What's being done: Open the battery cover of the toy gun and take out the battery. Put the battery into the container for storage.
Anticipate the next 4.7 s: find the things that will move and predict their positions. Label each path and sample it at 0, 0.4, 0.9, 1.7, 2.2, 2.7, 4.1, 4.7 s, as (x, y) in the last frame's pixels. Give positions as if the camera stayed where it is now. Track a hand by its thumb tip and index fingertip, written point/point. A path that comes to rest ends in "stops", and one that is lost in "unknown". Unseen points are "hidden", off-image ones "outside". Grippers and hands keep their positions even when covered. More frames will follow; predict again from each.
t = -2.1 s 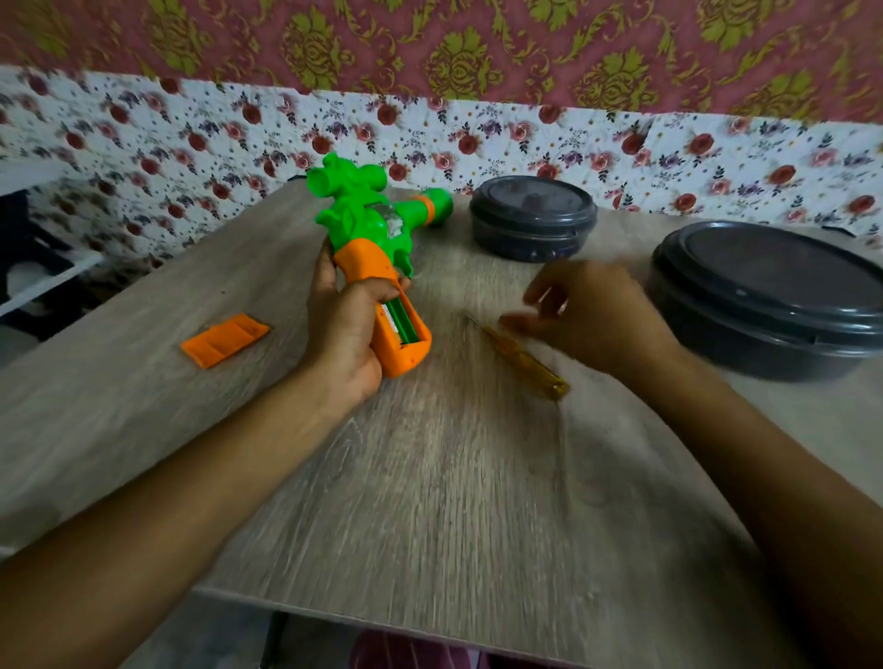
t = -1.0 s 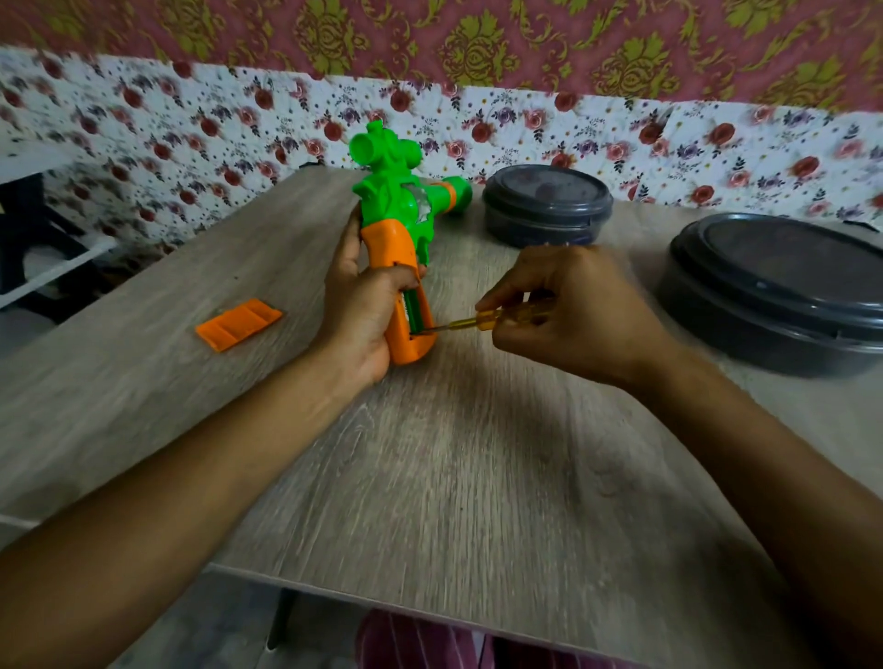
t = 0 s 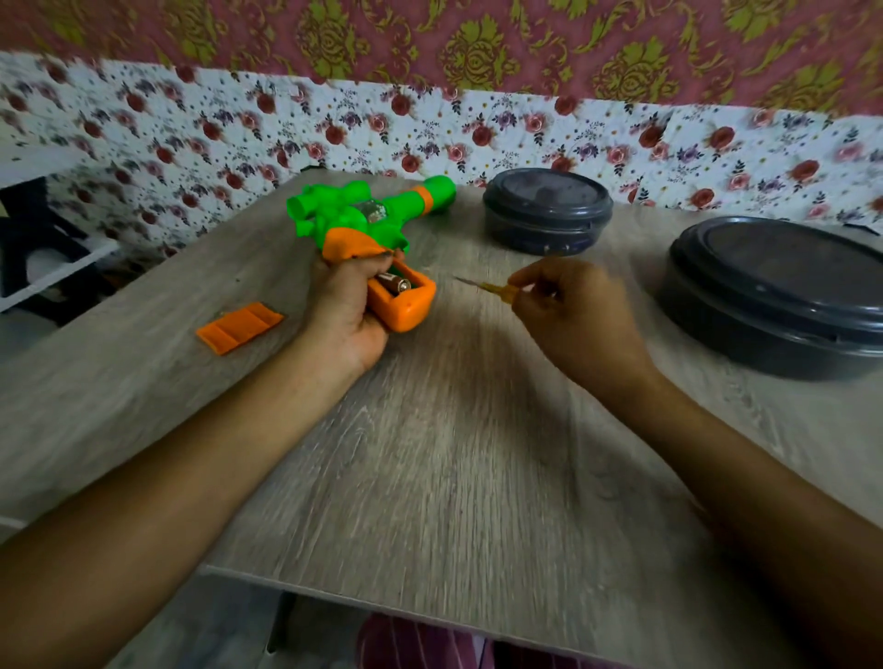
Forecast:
green and orange toy gun: (366, 237) (426, 217) (439, 222) (395, 230) (486, 233) (426, 214) (338, 234) (346, 241)
yellow screwdriver: (508, 292) (522, 320) (538, 354) stops
black and copper battery: (395, 283) (587, 303) stops
black and copper battery: hidden (420, 327) (438, 327) (568, 302) (574, 307) stops
black and copper battery: hidden hidden hidden hidden hidden (548, 265) (524, 322) (524, 322)
left hand: (392, 261)/(384, 239) (441, 278)/(394, 180) (458, 283)/(415, 185) (409, 263)/(377, 204) (478, 299)/(483, 219) (433, 251)/(399, 175) (354, 238)/(336, 203) (626, 311)/(682, 261)
right hand: (510, 289)/(503, 279) (452, 336)/(442, 295) (438, 338)/(426, 329) (577, 274)/(574, 251) (444, 333)/(424, 318) (543, 263)/(541, 245) (377, 328)/(373, 308) (751, 280)/(756, 259)

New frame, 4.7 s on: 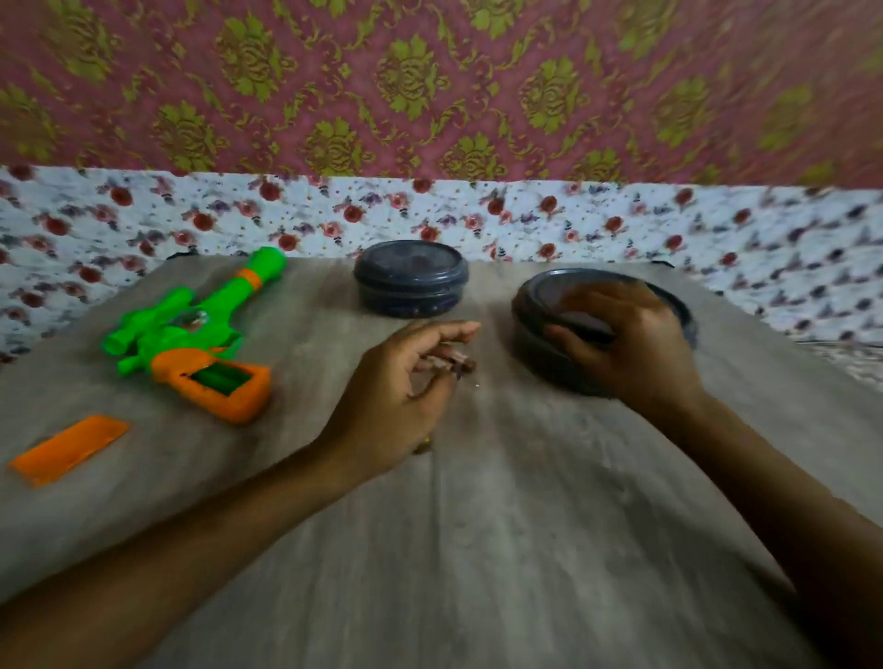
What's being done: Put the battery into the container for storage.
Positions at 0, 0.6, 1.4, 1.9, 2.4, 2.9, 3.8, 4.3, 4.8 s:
large clear round container: (586, 359) (604, 357) (601, 359) (609, 358) (618, 354) (649, 358) (623, 411) (625, 411) (630, 412)
large dark grey lid: (602, 306) (601, 305) (603, 302) (615, 300) (638, 278) (513, 250) (575, 303) stops
black and copper battery: (459, 360) (459, 360) (459, 360) (459, 360) (459, 360) (459, 362) (457, 367) (481, 359) (564, 417)
left hand: (458, 367)/(488, 322) (642, 367)/(647, 320) (632, 348)/(619, 312) (645, 340)/(628, 300) (668, 296)/(641, 260) (465, 243)/(442, 226) (476, 375)/(459, 352) (472, 357)/(477, 358) (558, 399)/(576, 412)
right hand: (555, 326)/(560, 307) (683, 331)/(678, 334) (626, 391)/(712, 295) (639, 391)/(711, 284) (647, 403)/(717, 296) (734, 335)/(737, 330) (694, 344)/(690, 339) stops

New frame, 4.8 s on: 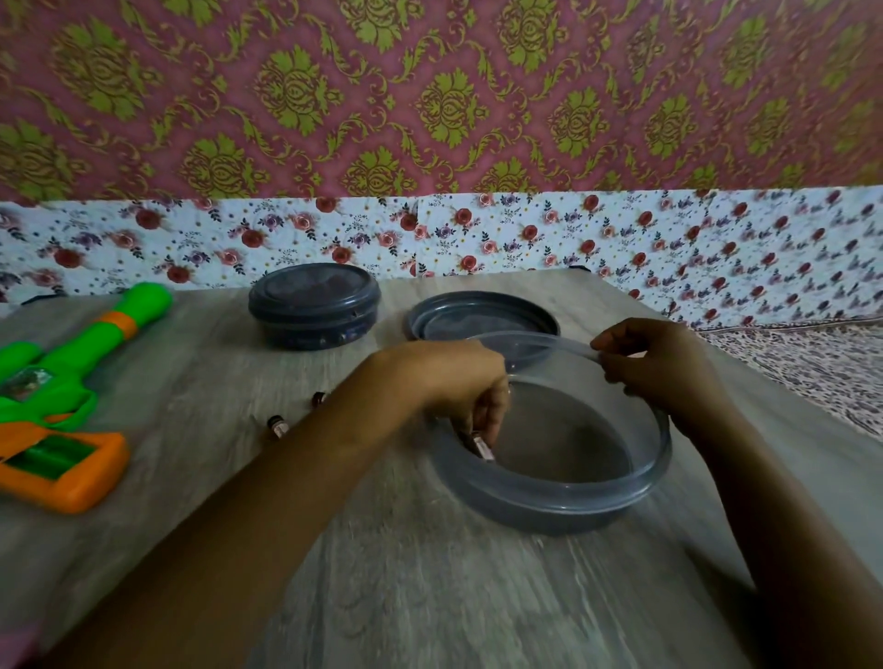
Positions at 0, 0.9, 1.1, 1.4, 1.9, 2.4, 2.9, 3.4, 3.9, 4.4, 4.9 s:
large clear round container: (549, 430) (545, 431) (548, 431) (543, 430) (550, 429) (547, 431) (544, 432) (543, 429) (551, 437) (552, 486) (554, 490)
large dark grey lid: (481, 320) (481, 320) (481, 320) (481, 320) (481, 320) (481, 320) (481, 320) (484, 316) (469, 280) (554, 379) (552, 401)
black and copper battery: (480, 446) hidden hidden hidden hidden hidden hidden (447, 432) (447, 432) hidden hidden
black and copper battery: (319, 400) (471, 348) (479, 446) (456, 431) (456, 431) (456, 431) (456, 431) (456, 431) (456, 431) hidden hidden
black and copper battery: (279, 426) (279, 426) (279, 426) (279, 426) (286, 429) (291, 404) (459, 435) (476, 439) (476, 439) hidden hidden
left hand: (471, 428)/(491, 439) (465, 353)/(482, 347) (478, 433)/(493, 443) (407, 371)/(424, 351) (299, 428)/(298, 401) (311, 419)/(328, 388) (487, 452)/(516, 407) (450, 356)/(459, 363) (434, 289)/(440, 271) (467, 305)/(480, 330) (495, 339)/(475, 374)
right hand: (597, 355)/(591, 346) (595, 355)/(589, 346) (595, 355)/(589, 348) (592, 356)/(587, 349) (594, 356)/(589, 348) (596, 360)/(589, 350) (593, 354)/(589, 346) (598, 354)/(590, 345) (598, 357)/(601, 355) (618, 314)/(612, 314) (598, 341)/(604, 353)

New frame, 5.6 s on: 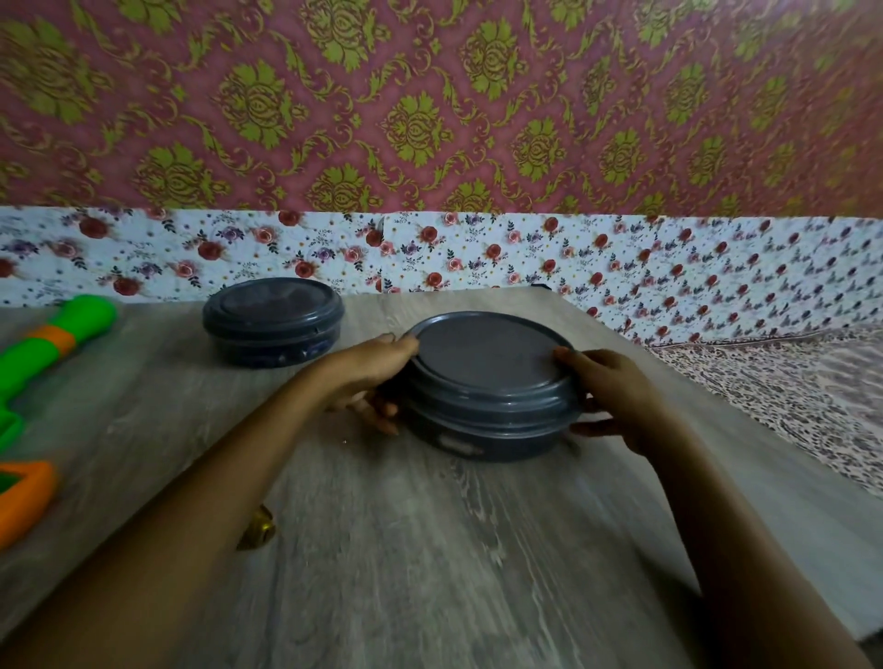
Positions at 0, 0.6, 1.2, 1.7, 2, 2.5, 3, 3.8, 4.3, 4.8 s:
large clear round container: (488, 421) (495, 430) (507, 423) (640, 478) (632, 466) stops
large dark grey lid: (488, 361) (495, 368) (509, 364) (645, 407) stops
small clear round container: (273, 343) (273, 343) (273, 343) (273, 343) (273, 343) (271, 336) (237, 374) (285, 386) (292, 375) (285, 358)
small dark grey lid: (273, 306) (273, 306) (273, 306) (273, 306) (273, 306) (267, 302) (278, 335) (285, 340) (276, 310) (156, 307)
left hand: (414, 343)/(418, 359) (425, 338)/(423, 363) (451, 342)/(444, 347) (602, 403)/(602, 395) (509, 346)/(486, 321) (286, 348)/(281, 307) (320, 385)/(327, 325) (324, 375)/(317, 353) (304, 321)/(303, 284) (91, 312)/(93, 302)
right hand: (549, 349)/(556, 367) (549, 368)/(551, 374) (566, 352)/(581, 351) (757, 379)/(755, 381) (633, 336)/(624, 296) (334, 357)/(331, 322) (362, 353)/(366, 328) (329, 410)/(369, 308) (330, 411)/(369, 305) (336, 401)/(351, 356)

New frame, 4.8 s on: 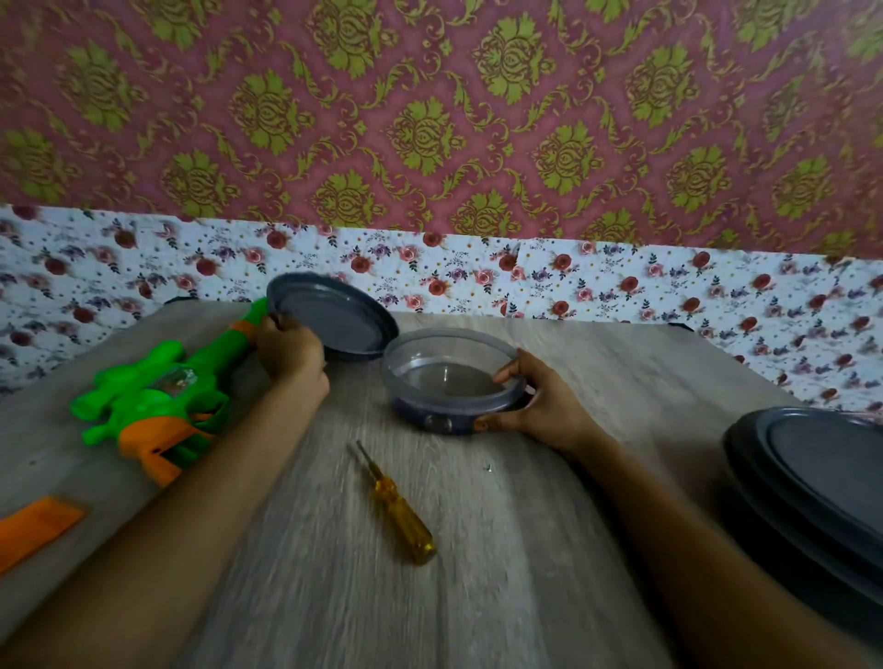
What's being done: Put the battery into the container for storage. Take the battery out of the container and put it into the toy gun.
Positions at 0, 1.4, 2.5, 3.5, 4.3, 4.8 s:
green and orange toy gun: (179, 393) (179, 393) (186, 387) (197, 387) (208, 384) (205, 386)
small dark grey lid: (333, 316) (336, 346) stops
purple battery: hidden hidden hidden (433, 381) (433, 371) (381, 322)
left hand: (282, 315)/(281, 305) (148, 327)/(164, 305) (170, 375)/(180, 376) (191, 378)/(193, 375) stops
right hand: (477, 425)/(495, 382) (346, 395)/(356, 386) (292, 400)/(299, 391) (418, 329)/(414, 322) (432, 365)/(441, 360) (389, 321)/(381, 312)

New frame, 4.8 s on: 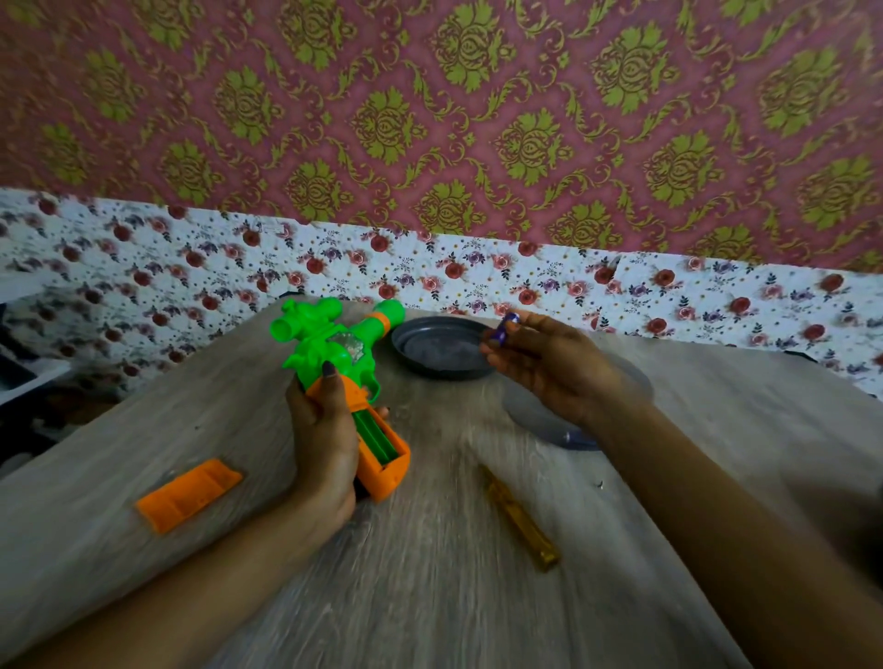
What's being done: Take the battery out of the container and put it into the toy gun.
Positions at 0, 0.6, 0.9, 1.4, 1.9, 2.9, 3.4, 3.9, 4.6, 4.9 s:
purple battery: (504, 328) (404, 417) (389, 410) (375, 419) (368, 420) (382, 412) (381, 428) (393, 447) (388, 449) (400, 450)
left hand: (330, 366)/(328, 363) (330, 366)/(329, 362) (329, 364)/(328, 363) (331, 358)/(332, 360) (364, 381)/(335, 369) (377, 376)/(357, 371) (381, 401)/(348, 375) (388, 414)/(350, 367) (381, 418)/(347, 389) (392, 431)/(348, 374)
right hand: (506, 328)/(498, 318) (386, 422)/(386, 408) (382, 417)/(380, 386) (384, 420)/(367, 396) (377, 424)/(361, 401) (382, 419)/(378, 396) (389, 438)/(379, 406) (402, 441)/(396, 429) (571, 395)/(566, 397) (571, 399)/(563, 400)

